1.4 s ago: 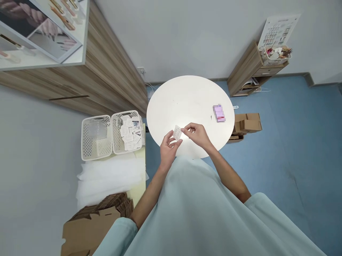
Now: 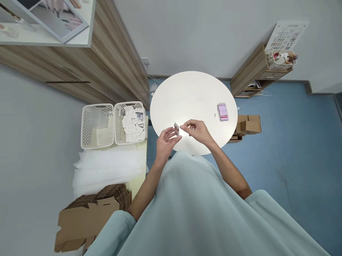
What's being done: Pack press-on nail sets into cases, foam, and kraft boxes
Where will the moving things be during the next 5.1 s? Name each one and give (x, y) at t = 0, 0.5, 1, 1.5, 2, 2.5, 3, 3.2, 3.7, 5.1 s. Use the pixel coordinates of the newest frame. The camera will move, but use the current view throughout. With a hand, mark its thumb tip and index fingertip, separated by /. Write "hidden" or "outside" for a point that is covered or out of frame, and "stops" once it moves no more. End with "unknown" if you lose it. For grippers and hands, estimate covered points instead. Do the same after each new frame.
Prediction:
white card of press-on nails: (177, 129) (180, 132) (179, 137) (181, 136) (181, 134) (185, 135) (175, 138) (170, 137) stops
left hand: (181, 136)/(174, 128) (173, 135)/(170, 131) (167, 130)/(173, 142) (179, 136)/(178, 139) (180, 133)/(178, 132) (184, 136)/(182, 140) (171, 137)/(171, 142) (162, 140)/(164, 143) (130, 163)/(127, 161) (100, 125)/(95, 122)
right hand: (180, 125)/(183, 129) (185, 126)/(187, 130) (183, 131)/(186, 135) (186, 137)/(186, 139) (190, 139)/(189, 139) (191, 129)/(191, 132) (174, 142)/(167, 127) (170, 141)/(163, 127) (168, 142)/(164, 129) (157, 145)/(155, 130)

